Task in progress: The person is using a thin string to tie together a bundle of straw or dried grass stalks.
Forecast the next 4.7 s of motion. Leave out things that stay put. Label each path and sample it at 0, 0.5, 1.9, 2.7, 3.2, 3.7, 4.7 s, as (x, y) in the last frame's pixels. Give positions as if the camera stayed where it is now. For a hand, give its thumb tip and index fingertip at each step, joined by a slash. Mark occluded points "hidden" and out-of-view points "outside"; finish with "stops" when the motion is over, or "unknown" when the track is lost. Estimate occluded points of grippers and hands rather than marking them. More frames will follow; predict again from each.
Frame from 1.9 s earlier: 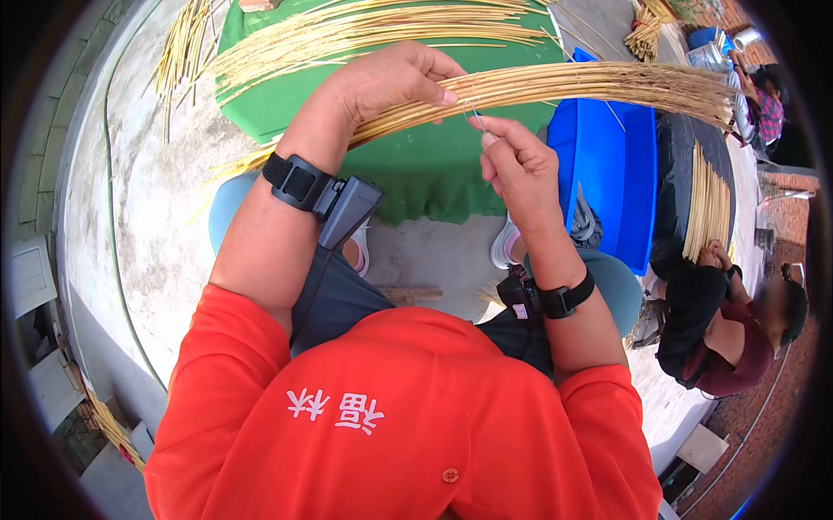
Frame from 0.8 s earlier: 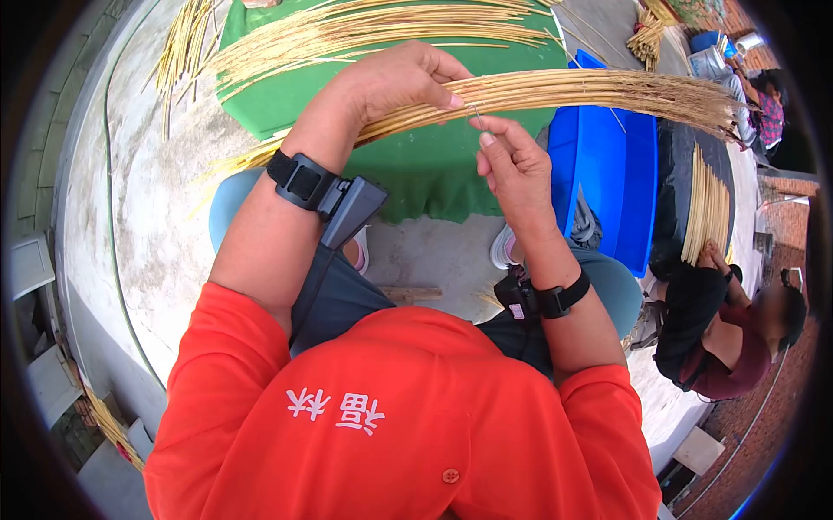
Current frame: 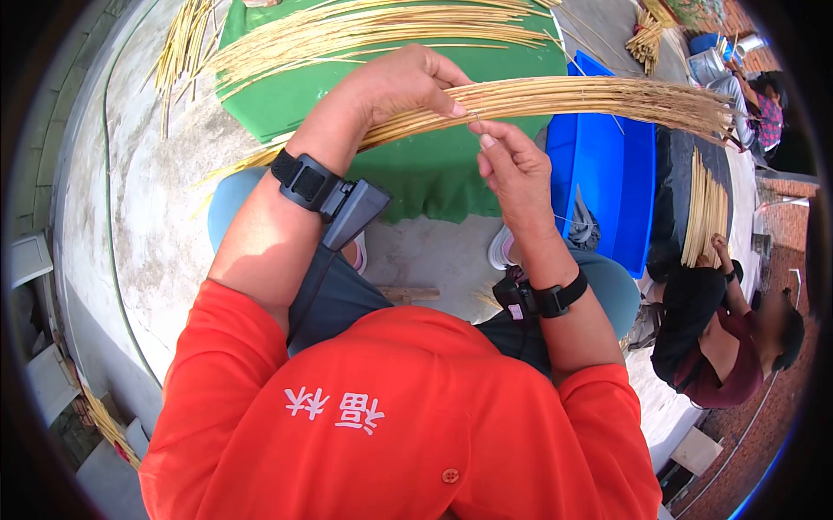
bundle of straw stalks: (482, 100) (480, 98) (478, 113) (484, 152) (471, 103) (453, 56) (466, 71)
needle with thin string: (479, 122) (481, 123) (473, 142) (469, 74) (679, 207) (674, 266) (482, 98)
left hand: (458, 110)/(470, 93) (461, 106)/(477, 100) (467, 114)/(471, 80) (462, 159)/(476, 140) (455, 120)/(454, 106) (435, 77)/(433, 48) (440, 95)/(445, 81)
right hand: (484, 138)/(471, 127) (484, 135)/(471, 123) (518, 112)/(524, 96) outside unknown

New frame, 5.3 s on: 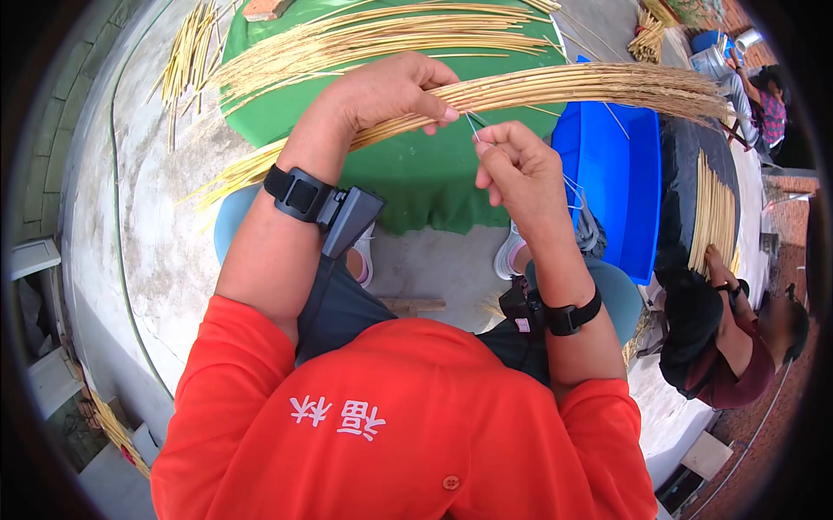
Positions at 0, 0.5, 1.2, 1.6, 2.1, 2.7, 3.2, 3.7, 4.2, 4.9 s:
left hand: (455, 116)/(464, 105) (458, 116)/(465, 107) (461, 113)/(467, 106) (458, 111)/(466, 105) (454, 115)/(460, 103) (453, 115)/(459, 108) (453, 114)/(459, 108) (450, 115)/(457, 107) (444, 118)/(453, 106) (439, 118)/(443, 109)

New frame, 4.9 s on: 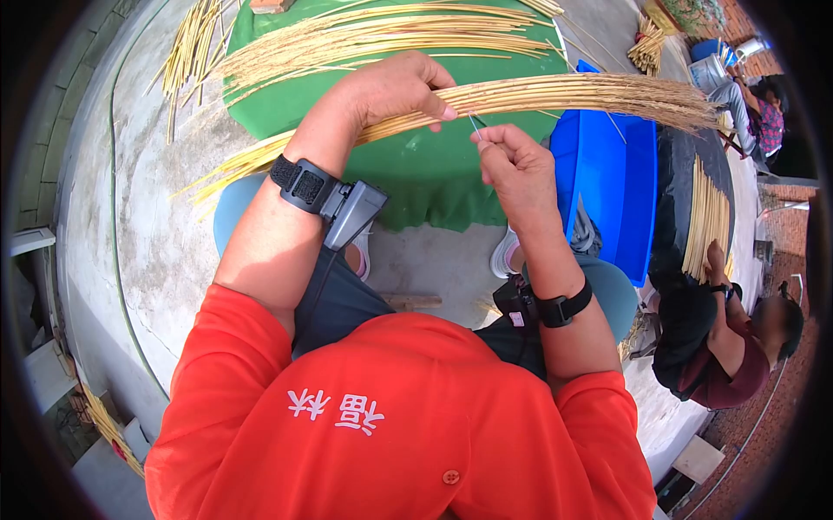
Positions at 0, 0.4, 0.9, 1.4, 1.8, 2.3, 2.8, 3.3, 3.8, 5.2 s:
bundle of straw stalks: (471, 99) (470, 98) (469, 101) (467, 99) (468, 100) (474, 109) (479, 115) (482, 116) (466, 116) (468, 105)
needle with thin string: (475, 127) (473, 126) (474, 126) (471, 127) (474, 128) (476, 131) (482, 134) (487, 145) (483, 118) (669, 243)
left hand: (448, 113)/(450, 105) (449, 113)/(451, 106) (447, 114)/(451, 107) (448, 112)/(451, 108) (452, 112)/(454, 109) (455, 120)/(459, 115) (464, 127)/(467, 119) (469, 128)/(473, 119) (458, 128)/(454, 111) (442, 111)/(444, 90)
right hand: (481, 141)/(474, 141) (478, 139)/(469, 135) (475, 137)/(467, 134) (473, 139)/(466, 136) (476, 141)/(468, 138) (477, 138)/(470, 138) (484, 131)/(484, 137) (486, 121)/(487, 121) (476, 125)/(485, 111) unknown

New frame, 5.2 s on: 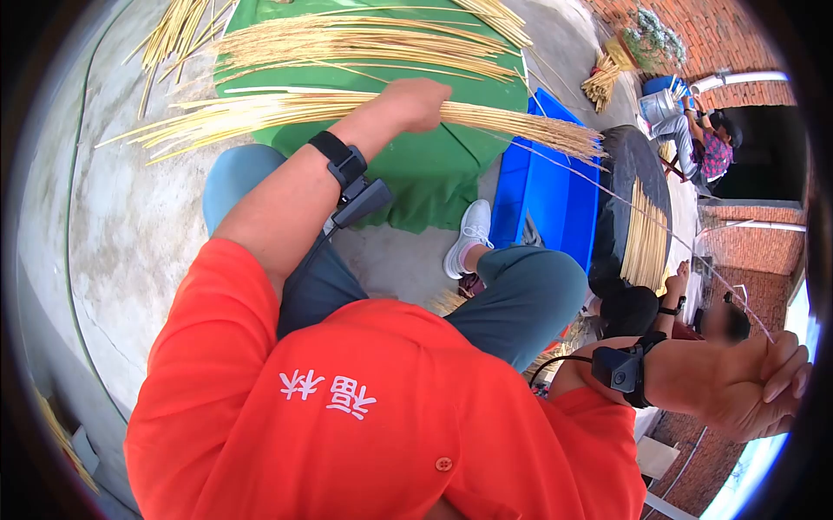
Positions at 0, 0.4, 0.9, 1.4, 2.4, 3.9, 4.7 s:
bundle of straw stalks: (458, 113) (459, 109) (462, 99) (477, 94) (473, 98) stops
needle with thin string: (625, 203) (616, 216) (546, 231) (482, 112) (476, 119) (469, 121) (473, 125)
left hand: (437, 115)/(440, 98) (433, 108)/(435, 101) (447, 109)/(450, 98) (469, 99)/(477, 99) (465, 106)/(476, 100) stops

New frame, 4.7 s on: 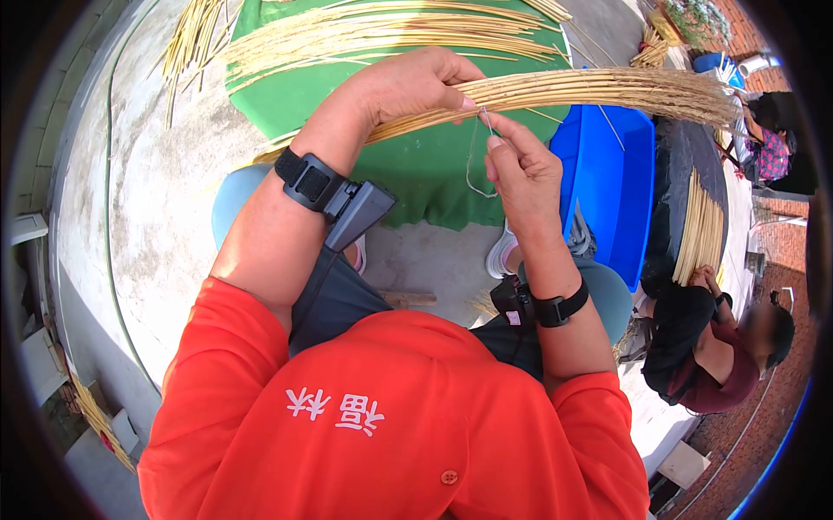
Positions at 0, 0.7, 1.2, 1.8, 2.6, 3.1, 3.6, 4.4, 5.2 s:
bundle of straw stalks: (485, 94) (485, 93) (482, 87) (483, 91) (483, 96) (487, 102) (483, 102) (485, 109) (488, 119)
left hand: (473, 107)/(489, 95) (469, 111)/(487, 86) (468, 105)/(484, 90) (468, 111)/(484, 96) (472, 116)/(489, 98) (471, 117)/(484, 104) (471, 112)/(489, 104) (471, 116)/(490, 107) (470, 127)/(490, 115)
right hand: (491, 137)/(482, 113) (489, 139)/(480, 119) (498, 136)/(488, 125) (492, 137)/(484, 126) (489, 136)/(481, 127) (491, 135)/(481, 127) (492, 136)/(483, 127) (490, 135)/(482, 133) (489, 134)/(485, 141)

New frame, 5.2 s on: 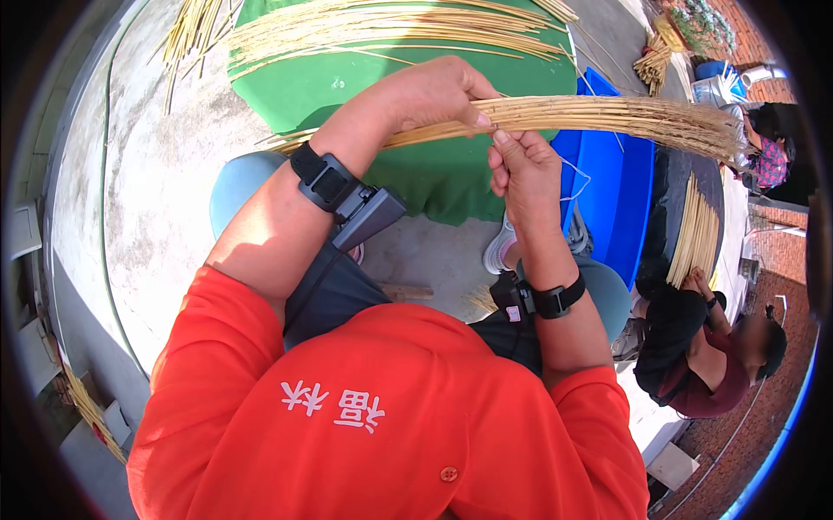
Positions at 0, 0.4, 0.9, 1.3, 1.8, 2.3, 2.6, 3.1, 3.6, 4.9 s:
bundle of straw stalks: (498, 113) (509, 111) (510, 108) (506, 108) (510, 116) (516, 113) (515, 124) (514, 132) (520, 136) (508, 125)
needle with thin string: (497, 129) (508, 141) (507, 128) (503, 128) (507, 131) (521, 142) (502, 154) (515, 129) (521, 155) (717, 245)
left hand: (481, 121)/(500, 109) (494, 118)/(511, 104) (496, 112)/(507, 99) (496, 115)/(495, 118) (494, 123)/(495, 125) (500, 122)/(497, 116) (506, 133)/(501, 114) (513, 148)/(503, 133) (515, 153)/(509, 134) (480, 127)/(482, 117)
right hand: (499, 128)/(494, 135) (512, 125)/(502, 127) (511, 126)/(519, 129) (504, 133)/(514, 134) (507, 131)/(519, 137) (542, 126)/(550, 121) (519, 130)/(531, 120) (516, 130)/(522, 124) (519, 135)/(529, 131) unknown

